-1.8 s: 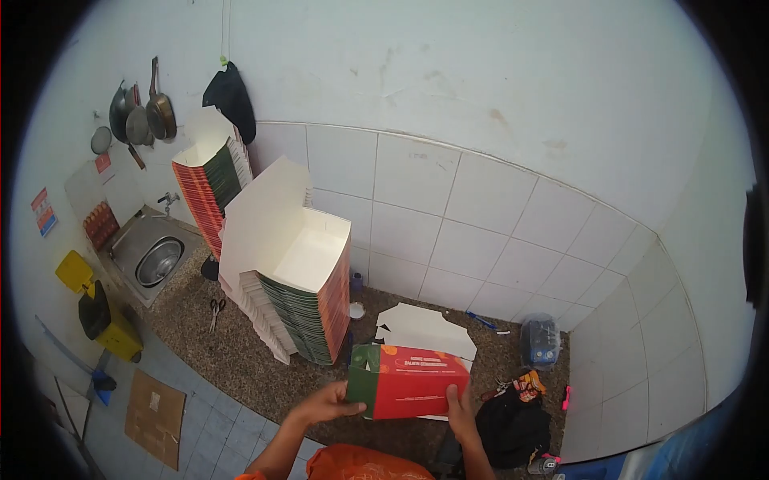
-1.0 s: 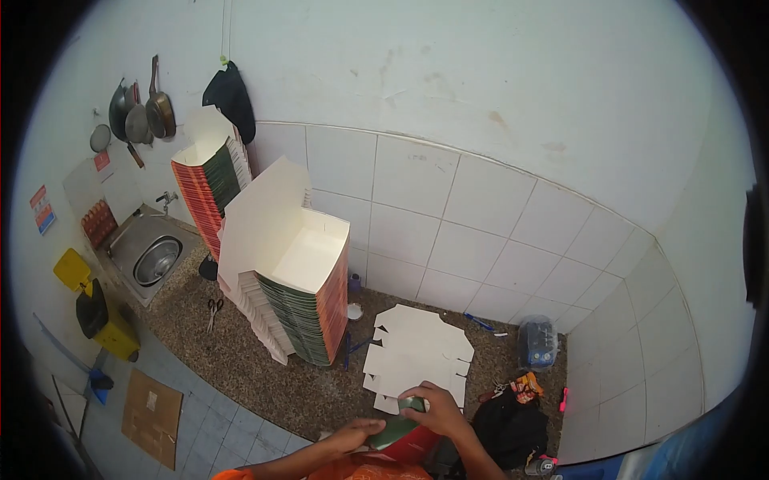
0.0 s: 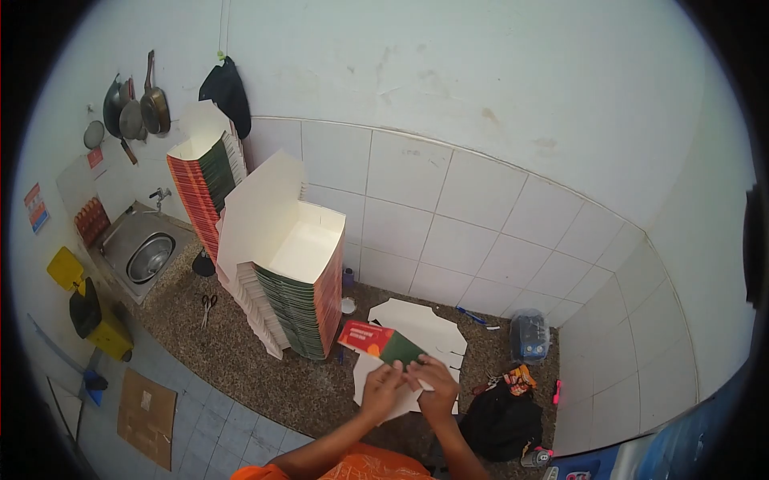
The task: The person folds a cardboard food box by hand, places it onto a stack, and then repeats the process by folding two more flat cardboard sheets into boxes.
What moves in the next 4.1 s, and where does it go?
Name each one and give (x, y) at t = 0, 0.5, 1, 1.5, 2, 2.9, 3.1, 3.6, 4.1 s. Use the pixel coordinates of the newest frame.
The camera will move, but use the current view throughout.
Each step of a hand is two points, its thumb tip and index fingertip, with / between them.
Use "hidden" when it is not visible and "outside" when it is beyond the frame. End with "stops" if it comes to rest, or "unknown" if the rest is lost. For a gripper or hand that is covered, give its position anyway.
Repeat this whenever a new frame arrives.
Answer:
red and green cardboard food box: (384, 354) (413, 395) (411, 372) (417, 274) (298, 225) (293, 220) (292, 228) (292, 230) (292, 236)
red and green cardboard food box: (423, 336) (423, 336) (423, 336) (423, 336) (423, 336) (423, 336) (423, 336) (423, 336) (408, 348)
left hand: (394, 363)/(406, 368) (371, 384)/(389, 346) (386, 404)/(403, 375) (354, 333)/(318, 277) (301, 292)/(288, 287) (299, 295)/(252, 268) (301, 297)/(255, 268) (313, 294)/(314, 270) (334, 328)/(332, 317)
right hand: (402, 382)/(406, 368) (443, 379)/(451, 361) (446, 348)/(453, 329) (369, 281)/(361, 259) (323, 208)/(322, 195) (261, 269)/(267, 258) (261, 274)/(271, 269) (337, 181)/(336, 185) (402, 399)/(398, 372)

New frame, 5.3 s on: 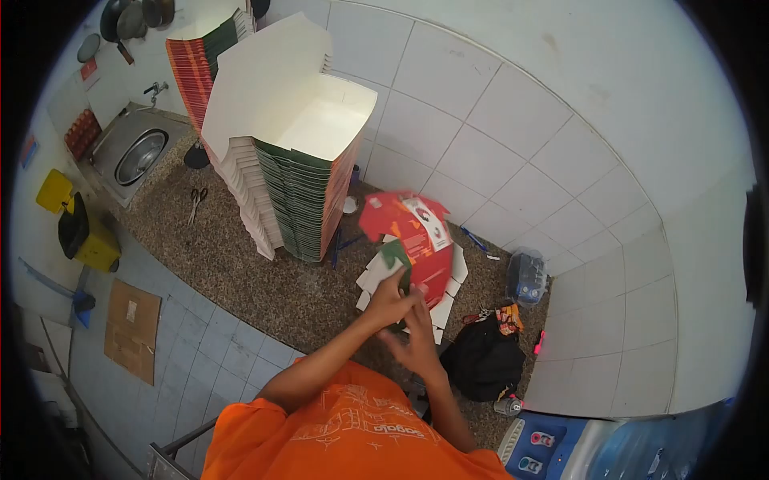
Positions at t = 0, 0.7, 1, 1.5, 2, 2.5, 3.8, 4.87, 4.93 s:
red and green cardboard food box: (412, 242) (411, 230) (435, 226) (422, 219) (394, 343) (395, 333) (382, 352) (391, 275) (395, 264)
left hand: (420, 291)/(408, 270) (425, 256)/(436, 260) (433, 274)/(440, 269) (431, 274)/(429, 289) (386, 332)/(389, 317) (387, 319)/(390, 306) (382, 346)/(387, 352) (386, 268)/(397, 281) (390, 272)/(403, 283)
right hand: (397, 325)/(407, 296) (438, 302)/(445, 281) (428, 296)/(443, 276) (447, 294)/(449, 276) (400, 337)/(402, 321) (397, 331)/(401, 316) (391, 353)/(380, 340) (400, 313)/(404, 298) (401, 312)/(405, 300)

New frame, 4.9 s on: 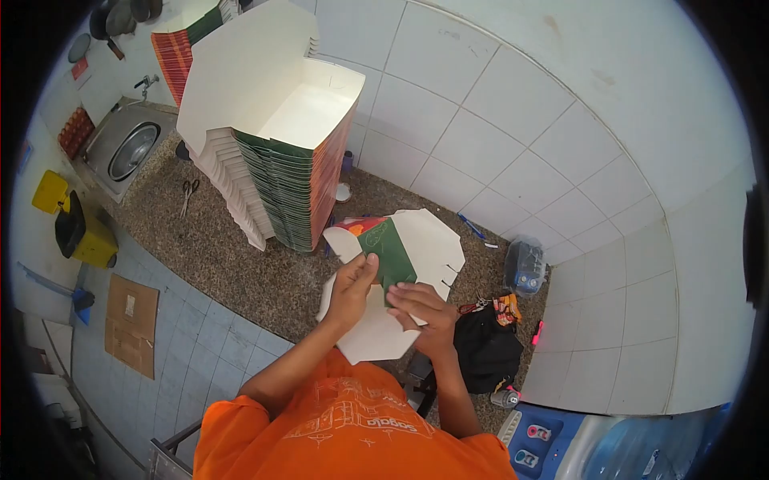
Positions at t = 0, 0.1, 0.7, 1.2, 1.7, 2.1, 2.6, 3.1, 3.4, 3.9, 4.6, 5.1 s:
red and green cardboard food box: (379, 270) (382, 259) (411, 320) (417, 300) (364, 153) (290, 81) (282, 82) (298, 78) (269, 85) (297, 96) stops
red and green cardboard food box: (430, 246) (430, 246) (430, 246) (430, 246) (430, 246) (430, 246) (430, 246) (430, 246) (430, 246) (430, 246) (432, 241) (454, 230)
left hand: (375, 261)/(387, 274) (380, 265)/(393, 276) (362, 312)/(395, 272) (403, 353)/(404, 264) (343, 218)/(320, 134) (297, 168)/(285, 149) (288, 153)/(260, 153) (284, 162)/(229, 138) (296, 169)/(257, 126) (309, 174)/(314, 141) (363, 263)/(368, 253) (377, 252)/(379, 246)
right hand: (391, 308)/(394, 293) (391, 307)/(396, 295) (441, 318)/(466, 284) (474, 271)/(480, 242) (385, 118)/(385, 103) (336, 67)/(337, 58) (286, 126)/(295, 123) (246, 144)/(258, 129) (279, 47)/(297, 57) (390, 142)/(391, 139) (422, 277)/(426, 279) (448, 267)/(446, 266)

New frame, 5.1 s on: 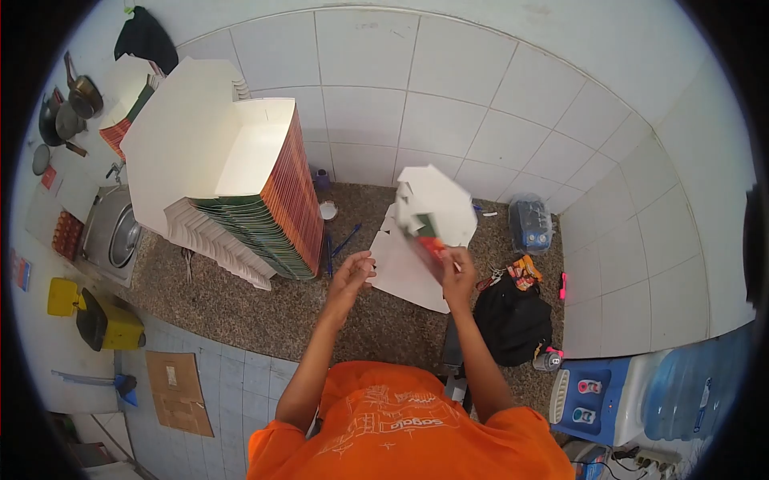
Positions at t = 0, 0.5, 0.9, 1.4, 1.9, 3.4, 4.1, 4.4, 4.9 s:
red and green cardboard food box: (433, 218) (398, 225) (399, 232) (412, 246) (410, 268) (410, 344) (410, 308) (415, 310) (427, 336)
left hand: (366, 263)/(369, 255) (367, 256)/(376, 242) (365, 277)/(342, 254) (390, 264)/(395, 256) (400, 255)/(403, 252) (394, 331)/(399, 316) (336, 315)/(356, 286) (378, 342)/(384, 332) (392, 349)/(401, 349)
right hand: (443, 254)/(442, 254) (425, 286)/(421, 282) (440, 281)/(448, 264) (405, 312)/(403, 283) (417, 313)/(423, 290) (412, 342)/(413, 328) (446, 312)/(444, 287) (446, 292)/(450, 274) (433, 299)/(430, 288)

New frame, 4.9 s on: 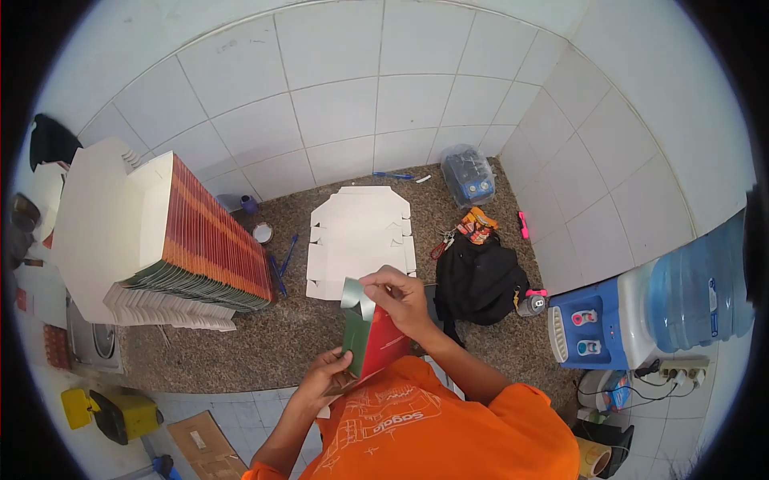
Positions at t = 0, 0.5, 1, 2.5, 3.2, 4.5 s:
red and green cardboard food box: (373, 334) (366, 342) (325, 271) (344, 267) (128, 194) (132, 202)
left hand: (351, 353)/(362, 349) (348, 341)/(360, 341) (318, 292)/(317, 283) (335, 355)/(294, 279) (171, 286)/(142, 276) (155, 289)/(116, 296)
right hand: (364, 295)/(358, 284) (355, 325)/(348, 317) (346, 334)/(347, 323) (375, 217)/(366, 202) (123, 177)/(125, 158) (124, 285)/(125, 272)

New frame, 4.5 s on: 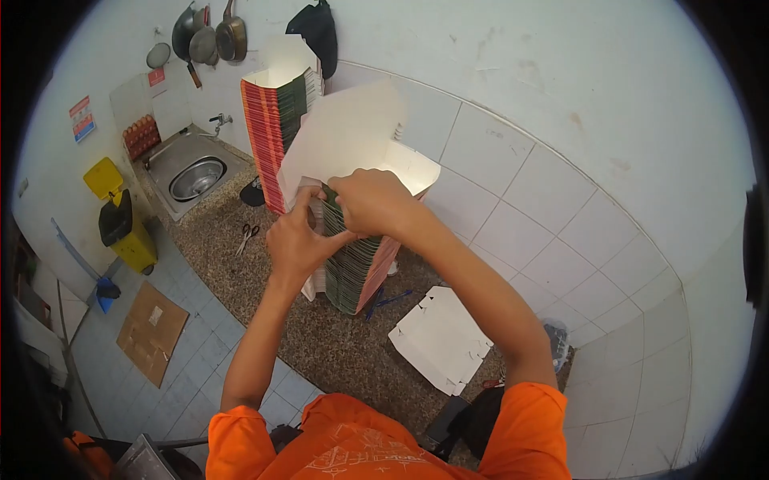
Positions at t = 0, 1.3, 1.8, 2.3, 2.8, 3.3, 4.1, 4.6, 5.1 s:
red and green cardboard food box: (373, 162) (372, 181) stops
red and green cardboard food box: (441, 338) (472, 310) (446, 323) (440, 329) (428, 324) (460, 314) (462, 291) (470, 292) (474, 287)
flat white cardboard box sheet: hidden hidden (454, 328) (447, 334) (475, 318) (458, 320) (424, 324) stops
left hand: (357, 232)/(319, 199) (409, 313)/(411, 306) (411, 321)/(417, 334) (400, 331)/(403, 328) (405, 328)/(398, 315) (424, 334)/(416, 318) (455, 319)/(461, 317) (461, 329)/(470, 332) (463, 335)/(472, 339)
right hand: (339, 203)/(344, 197) (457, 353)/(455, 347) (427, 374)/(429, 369) (447, 354)/(452, 345) (457, 353)/(456, 345) (477, 365)/(481, 359) (461, 348)/(469, 333) (466, 350)/(476, 335) (467, 349)/(473, 337)

